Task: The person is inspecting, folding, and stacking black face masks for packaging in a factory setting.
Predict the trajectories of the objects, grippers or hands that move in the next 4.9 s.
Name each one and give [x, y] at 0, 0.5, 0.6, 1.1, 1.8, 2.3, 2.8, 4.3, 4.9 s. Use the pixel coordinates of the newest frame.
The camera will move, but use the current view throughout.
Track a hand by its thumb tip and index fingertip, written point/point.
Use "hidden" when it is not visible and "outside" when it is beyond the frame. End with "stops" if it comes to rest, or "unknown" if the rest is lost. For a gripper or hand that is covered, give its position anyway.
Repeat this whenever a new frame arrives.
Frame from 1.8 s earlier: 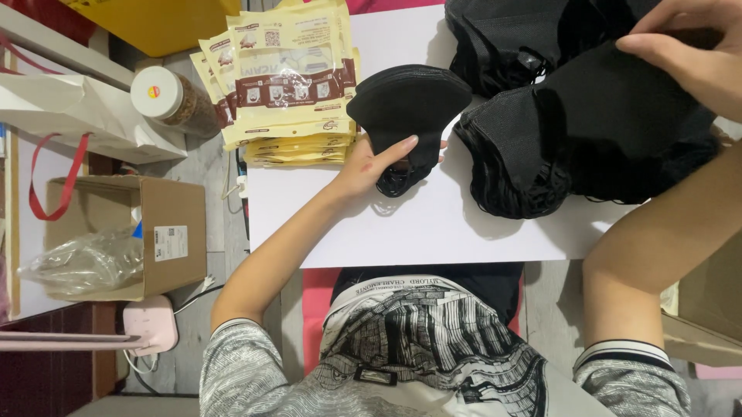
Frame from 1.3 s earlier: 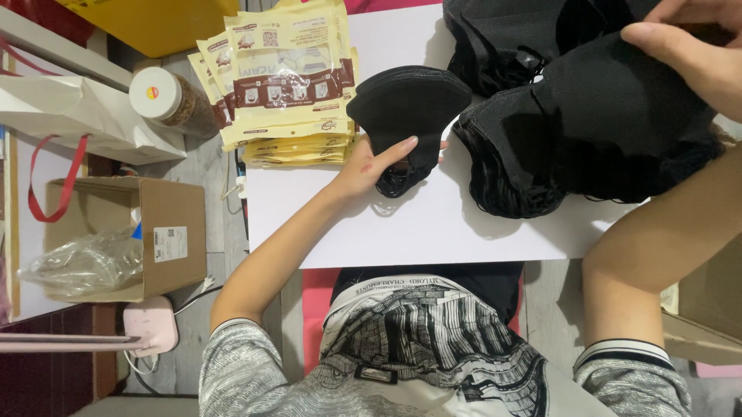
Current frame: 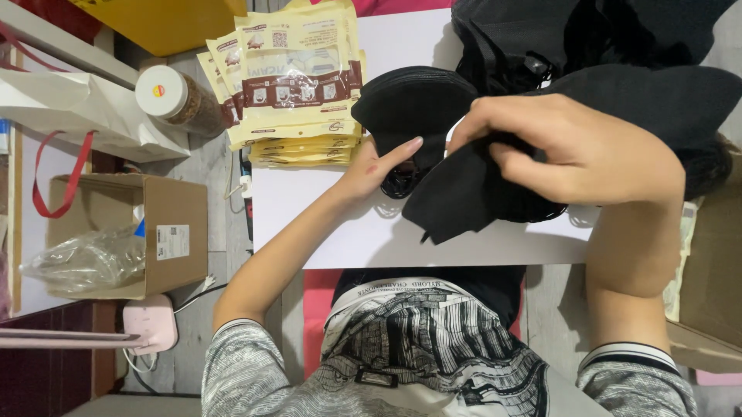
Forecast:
stack of black face masks: [412, 116] [412, 115] [412, 114] [408, 105] [412, 125] [412, 128] [413, 130] stops
black face mask: [470, 185] [430, 196] [426, 187] [414, 147] [414, 137] [413, 138] hidden hidden hidden
left hand: [418, 144]/[419, 150] [418, 142]/[428, 138] [418, 142]/[421, 145] [420, 140]/[427, 123] [368, 151]/[379, 135] [399, 146]/[414, 125] [413, 157]/[433, 131] [416, 170]/[428, 134] [423, 161]/[444, 150]
right hand: [504, 147]/[453, 152] [458, 177]/[433, 168] [451, 166]/[436, 159] [445, 134]/[451, 125] [448, 108]/[464, 102] [446, 106]/[467, 103] [446, 105]/[464, 75] [444, 111]/[446, 81] [443, 111]/[445, 81]

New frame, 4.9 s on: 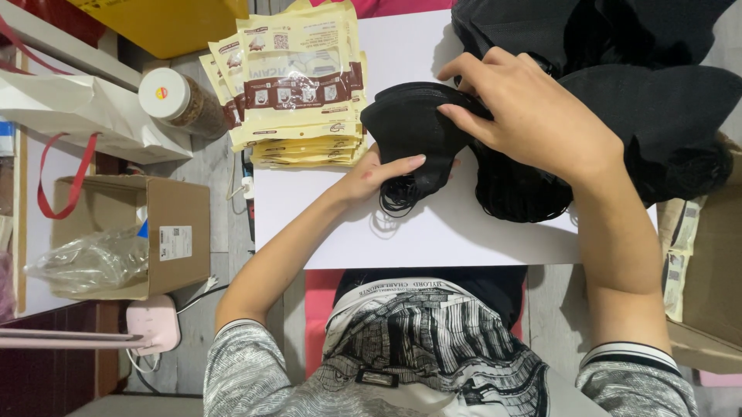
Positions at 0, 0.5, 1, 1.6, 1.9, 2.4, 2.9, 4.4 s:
stack of black face masks: [417, 133] [416, 133] [414, 133] [415, 133] [415, 133] [415, 132] [415, 131] [410, 120]
left hand: [423, 162]/[444, 151] [420, 170]/[440, 147] [424, 174]/[444, 144] [425, 165]/[443, 145] [423, 164]/[443, 144] [422, 163]/[444, 140] [423, 162]/[445, 146] [418, 144]/[435, 129]
right hand: [443, 112]/[445, 82] [442, 112]/[442, 82] [441, 110]/[443, 84] [442, 111]/[444, 82] [443, 109]/[445, 82] [448, 110]/[452, 77] [467, 102]/[468, 61] [529, 68]/[531, 36]

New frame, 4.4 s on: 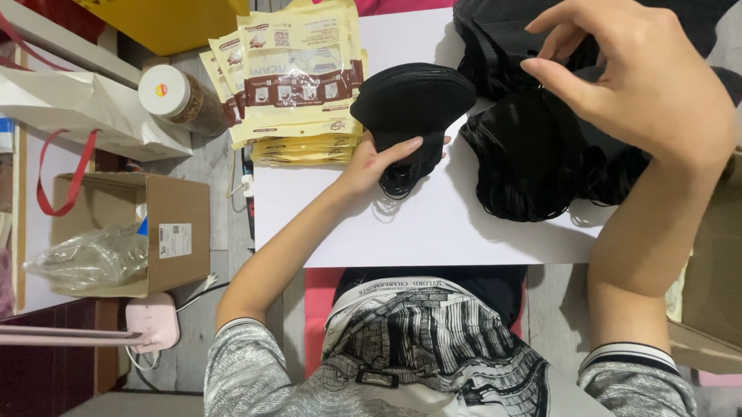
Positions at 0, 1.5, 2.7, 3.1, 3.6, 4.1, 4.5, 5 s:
right hand: [532, 66]/[534, 33] [560, 69]/[576, 34] [592, 94]/[593, 52] [598, 99]/[592, 54] [600, 98]/[596, 59] [603, 98]/[593, 63] [601, 97]/[597, 65] [597, 100]/[591, 58]

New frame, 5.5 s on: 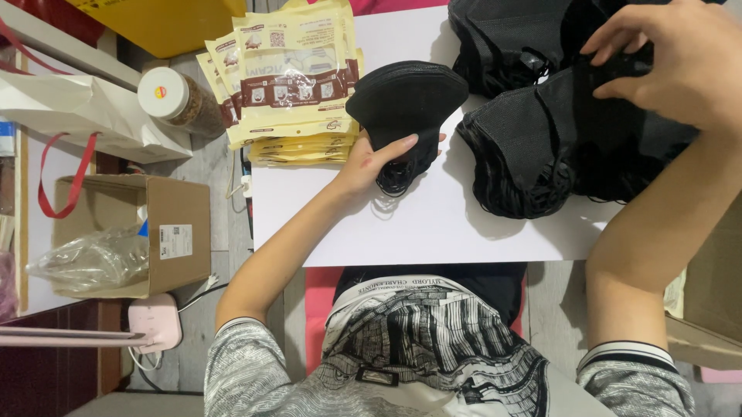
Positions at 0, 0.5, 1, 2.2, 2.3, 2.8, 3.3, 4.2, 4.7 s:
black face mask: [638, 122] [638, 122] [635, 120] [631, 123] [631, 120] [626, 114] [626, 93] [486, 162] [430, 190]
left hand: [416, 138]/[434, 125] [416, 138]/[435, 127] [416, 139]/[434, 127] [415, 139]/[432, 129] [415, 140]/[432, 129] [415, 140]/[432, 128] [415, 140]/[432, 127] [413, 141]/[420, 133] [416, 141]/[421, 126]
right hand: [596, 95]/[589, 55] [595, 92]/[589, 49] [596, 91]/[588, 50] [602, 67]/[618, 61] [605, 63]/[625, 57] [611, 47]/[620, 51] [639, 21]/[671, 31] [504, 117]/[499, 126] [459, 165]/[448, 155]

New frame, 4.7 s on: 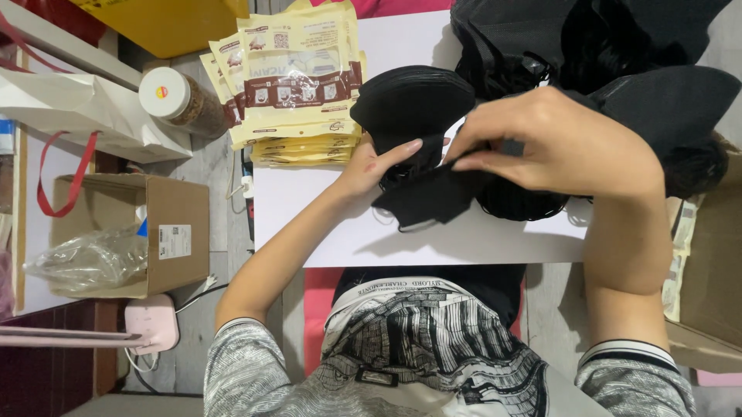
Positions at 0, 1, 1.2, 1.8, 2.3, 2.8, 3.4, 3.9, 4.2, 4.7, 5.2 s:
stack of black face masks: [410, 116] [411, 126] [412, 127] [415, 137] [412, 162] [408, 218] [404, 210] [402, 218] [403, 216] [408, 229] [420, 223]
black face mask: [432, 193] [412, 136] [412, 137] hidden hidden hidden hidden hidden hidden hidden hidden
left hand: [417, 145]/[422, 130] [354, 154]/[373, 144] [350, 160]/[372, 149] [367, 141]/[399, 128] [327, 138]/[402, 120] [413, 236]/[395, 203] [398, 236]/[398, 197] [423, 241]/[404, 215] [419, 231]/[406, 212] [419, 243]/[410, 223] [399, 239]/[395, 203]
right hand: [461, 169]/[451, 159] [448, 112]/[474, 108] [445, 112]/[473, 108] [445, 124]/[444, 86] [438, 157]/[433, 96] [404, 238]/[378, 183] [381, 237]/[399, 161] [395, 236]/[397, 169] [405, 234]/[399, 165] [400, 243]/[403, 214] [438, 235]/[456, 217]

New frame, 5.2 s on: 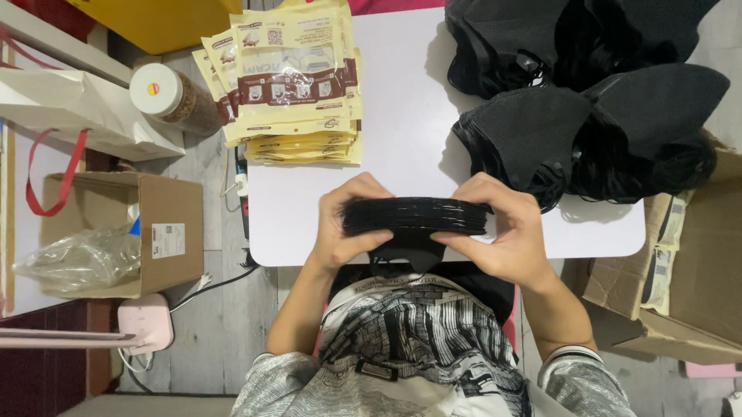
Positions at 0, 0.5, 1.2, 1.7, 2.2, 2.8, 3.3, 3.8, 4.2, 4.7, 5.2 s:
stack of black face masks: [414, 220] [428, 219] [426, 218] [405, 161] [428, 144] [427, 153] [408, 131] [407, 129] [399, 126] [399, 122] [399, 120]
left hand: [393, 237]/[389, 200] [422, 246]/[437, 204] [411, 238]/[419, 218] [373, 195]/[370, 179] [418, 163]/[421, 142] [413, 165]/[430, 131] [378, 149]/[391, 122] [398, 151]/[382, 159] [392, 148]/[380, 156] [371, 156]/[360, 154] [359, 156]/[354, 157]
right hand: [432, 232]/[449, 213] [450, 232]/[471, 213] [445, 232]/[462, 210] [442, 173]/[467, 126] [449, 142]/[447, 118] [462, 140]/[446, 124] [446, 125]/[450, 83] [439, 115]/[454, 84] [439, 119]/[443, 101] [437, 132]/[443, 103] [441, 145]/[438, 130]

